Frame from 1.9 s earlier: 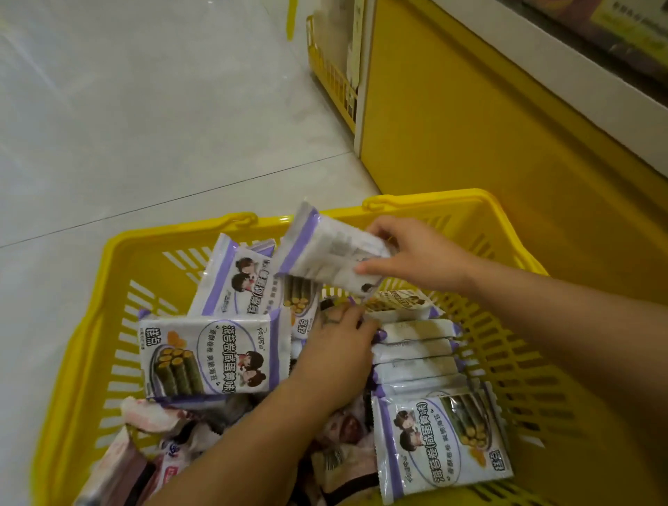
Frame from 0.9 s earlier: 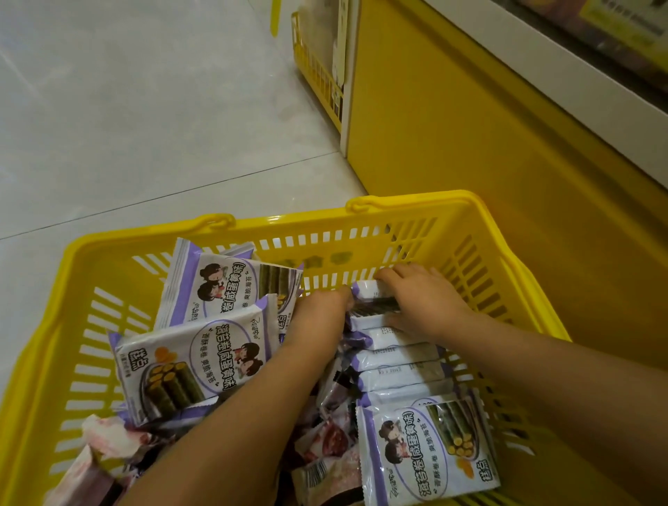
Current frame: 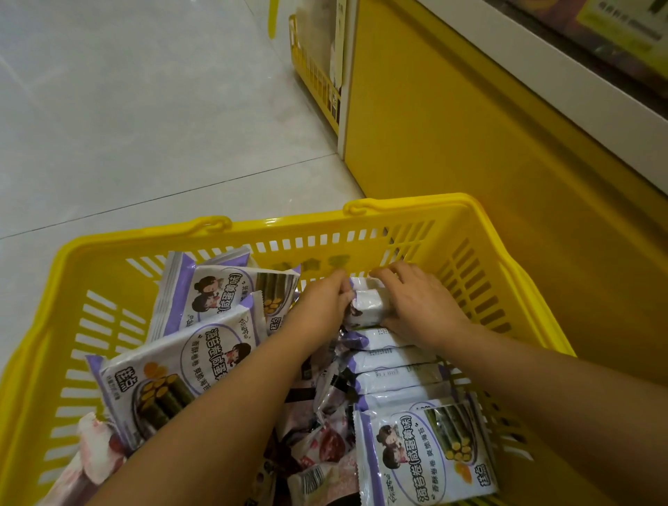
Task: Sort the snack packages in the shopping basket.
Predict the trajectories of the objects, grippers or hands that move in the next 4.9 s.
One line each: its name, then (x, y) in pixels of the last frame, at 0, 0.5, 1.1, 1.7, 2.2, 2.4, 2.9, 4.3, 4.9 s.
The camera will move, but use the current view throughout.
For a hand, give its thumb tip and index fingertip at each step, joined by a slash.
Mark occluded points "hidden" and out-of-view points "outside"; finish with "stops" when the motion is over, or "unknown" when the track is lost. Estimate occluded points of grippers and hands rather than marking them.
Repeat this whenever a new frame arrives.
purple and white seaweed roll pack: (371, 282) (369, 286) (385, 287) (385, 287) (385, 287) (385, 287) (385, 287) (385, 287) (363, 280)
purple and white seaweed roll pack: (179, 367) (179, 367) (154, 343) (182, 367) (119, 328) (72, 290) (54, 267) (258, 260) (249, 267)
purple and white seaweed roll pack: (228, 294) (228, 294) (237, 290) (225, 299) (217, 314) (198, 331) (172, 359) (418, 371) (420, 373)
left hand: (350, 291)/(347, 298) (357, 325)/(353, 300) (247, 389)/(295, 355) (168, 384)/(175, 313) (101, 349)/(94, 284) (60, 315)/(15, 255) (40, 298)/outside (251, 289)/(242, 233) (242, 287)/(227, 232)
right hand: (376, 314)/(367, 267) (384, 312)/(361, 279) (257, 309)/(259, 266) (239, 329)/(242, 272) (231, 345)/(227, 294) (221, 358)/(215, 294) (191, 384)/(187, 296) (426, 381)/(395, 322) (391, 251)/(373, 250)

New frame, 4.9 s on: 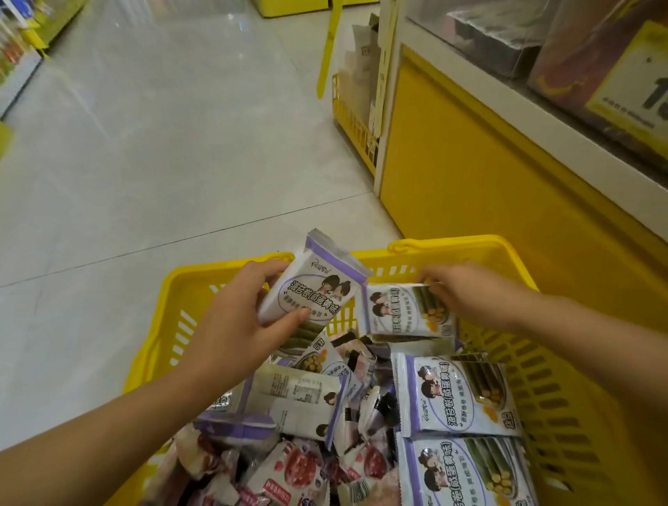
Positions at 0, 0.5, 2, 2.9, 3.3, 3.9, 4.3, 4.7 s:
purple and white seaweed roll pack: (405, 310) (454, 328) hidden hidden hidden hidden hidden hidden
purple and white seaweed roll pack: (311, 295) (398, 316) (458, 332) stops
purple and white seaweed roll pack: (294, 402) (294, 402) (293, 391) (405, 317) (439, 308) (450, 327) (439, 304) (438, 303)
purple and white seaweed roll pack: (238, 433) (238, 433) (262, 427) (274, 420) (364, 338) (431, 362) (426, 342) (431, 309)
left hand: (307, 312)/(298, 267) (392, 307)/(385, 282) (266, 438)/(276, 373) (250, 425)/(260, 405) (348, 322)/(349, 313) (412, 341)/(412, 335) (409, 323)/(408, 316) (412, 274)/(414, 275)
right hand: (429, 284)/(412, 283) (467, 262)/(442, 246) (300, 412)/(298, 355) (413, 303)/(411, 290) (454, 299)/(451, 266) (452, 341)/(431, 276) (441, 290)/(417, 272) (432, 313)/(416, 259)

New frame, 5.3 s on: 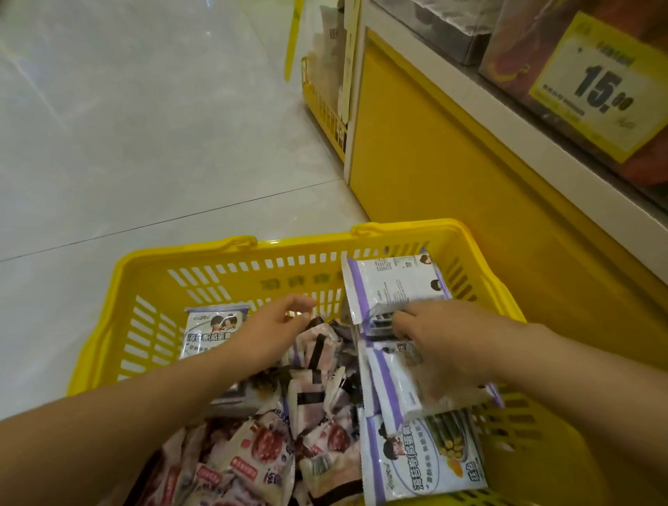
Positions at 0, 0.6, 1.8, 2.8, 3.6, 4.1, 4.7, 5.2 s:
purple and white seaweed roll pack: (213, 334) (214, 349) (223, 348) (375, 357) (425, 354) (426, 348) stops
bunch of purple seaweed roll packs: (264, 338) (266, 340) (333, 332) (386, 449) (391, 451) (432, 447) (442, 440) (454, 446)
left hand: (310, 308)/(320, 300) (226, 326)/(242, 297) (239, 336)/(209, 306) (353, 342)/(330, 328) (374, 460)/(365, 418) (438, 397)/(424, 376) (425, 474)/(388, 434) (412, 465)/(389, 446)
right hand: (410, 391)/(383, 325) (256, 339)/(292, 314) (325, 335)/(371, 227) (462, 445)/(446, 416) (447, 388)/(430, 358) (441, 415)/(421, 378) (437, 461)/(425, 393) (449, 394)/(437, 377)

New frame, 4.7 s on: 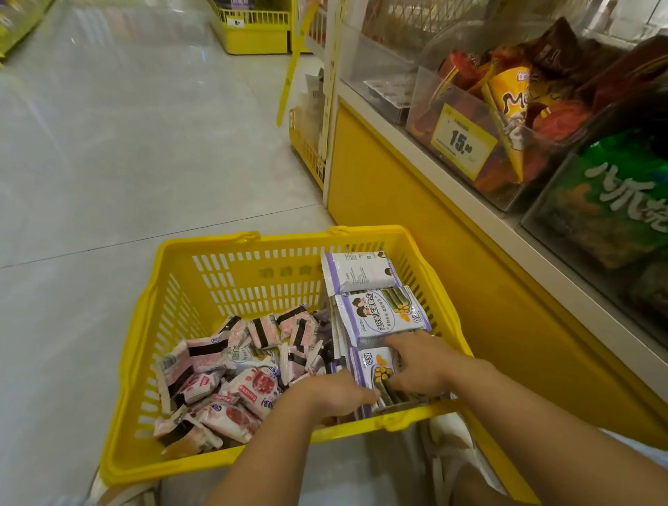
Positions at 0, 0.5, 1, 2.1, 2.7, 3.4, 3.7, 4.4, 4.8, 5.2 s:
bunch of pink cookie packets: hidden hidden hidden hidden hidden hidden (289, 340) (264, 319) (178, 275) (170, 274)
pink cookie packet: hidden hidden hidden hidden hidden hidden hidden (269, 287) (210, 252) (236, 252)
pink cookie packet: hidden hidden (276, 359) (260, 330) (206, 307) (204, 309) (204, 309) (204, 309) hidden hidden
left hand: (376, 391)/(353, 379) (367, 381)/(353, 381) (217, 339)/(235, 328) (191, 305)/(206, 299) (183, 300)/(197, 295) (185, 305)/(198, 298) (185, 305)/(198, 299) (195, 302)/(203, 281) (192, 277)/(177, 224) (178, 276)/(161, 229)
right hand: (384, 379)/(379, 343) (391, 332)/(385, 326) (317, 395)/(282, 343) (282, 376)/(270, 341) (216, 322)/(219, 280) (290, 369)/(282, 319) (292, 376)/(280, 324) (250, 309)/(256, 285) (182, 256)/(190, 252) (236, 248)/(235, 241)

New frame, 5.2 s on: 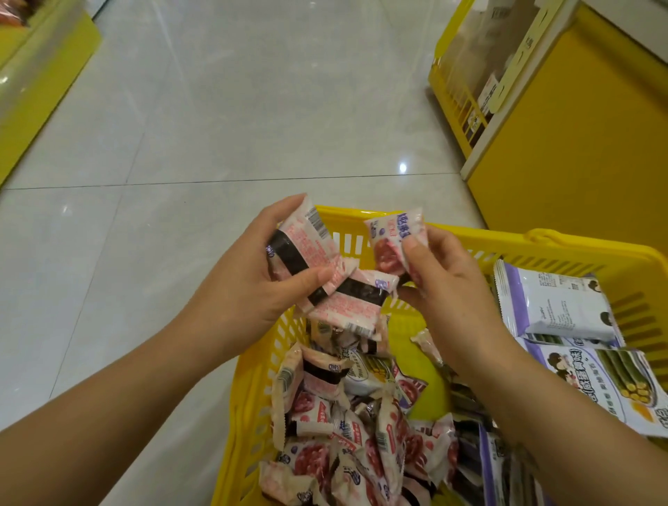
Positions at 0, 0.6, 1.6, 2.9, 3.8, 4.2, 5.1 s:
purple and white seaweed roll pack: (367, 372) (367, 372) (367, 374) (608, 321) (584, 321) stops
bunch of pink cookie packets: (318, 269) (296, 226) (284, 242) (356, 249) (290, 260) (281, 259) (286, 258)
pink cookie packet: (398, 242) (356, 278) (316, 243) (389, 261) (321, 275) (311, 276) (318, 274)
pink cookie packet: (430, 346) (430, 346) (430, 346) (430, 346) (426, 338) (402, 335) (384, 379)
left hand: (332, 276)/(314, 192) (326, 234)/(302, 177) (321, 244)/(302, 198) (404, 265)/(372, 201) (330, 286)/(307, 217) (321, 285)/(298, 216) (329, 283)/(304, 214)
right hand: (403, 238)/(398, 224) (368, 264)/(347, 255) (354, 366)/(373, 352) (557, 342)/(543, 288) (418, 344)/(417, 324) (391, 339)/(400, 314) (376, 412)/(379, 359)

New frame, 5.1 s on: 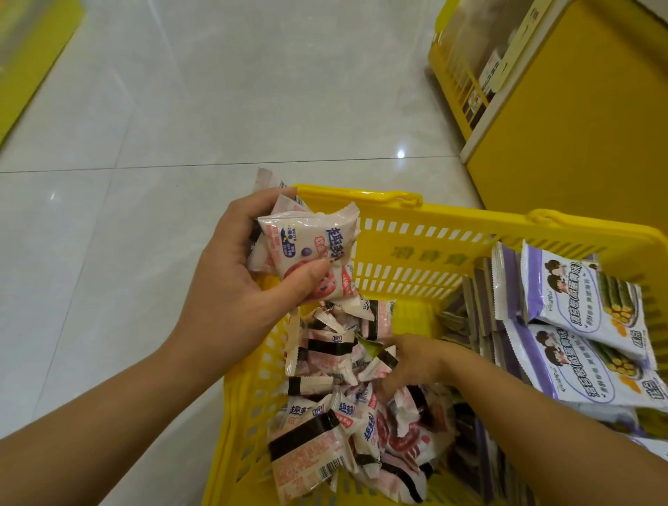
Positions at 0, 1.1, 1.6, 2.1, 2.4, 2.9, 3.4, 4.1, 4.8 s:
bunch of pink cookie packets: (280, 238) (297, 237) (330, 271) (331, 274) (338, 298) (330, 290) stops
pink cookie packet: (313, 254) (321, 260) (341, 289) hidden hidden hidden hidden hidden hidden
pink cookie packet: (376, 319) (376, 319) (398, 308) (390, 324) (403, 314) hidden hidden hidden hidden
pink cookie packet: hidden hidden (415, 436) (415, 436) (415, 436) (415, 436) (409, 433) (410, 431) (416, 399)
left hand: (324, 263)/(297, 190) (327, 279)/(315, 197) (322, 323)/(356, 289) (329, 340)/(355, 308) (331, 310)/(354, 280) (337, 371)/(365, 316) (333, 376)/(363, 325) (333, 370)/(365, 324) (331, 362)/(363, 322)
right hand: (373, 395)/(376, 343) (317, 299)/(316, 270) (386, 311)/(398, 288) (374, 362)/(384, 316) (400, 333)/(395, 304) (351, 390)/(335, 322) (389, 437)/(392, 373) (387, 433)/(397, 406) (413, 415)/(421, 403)

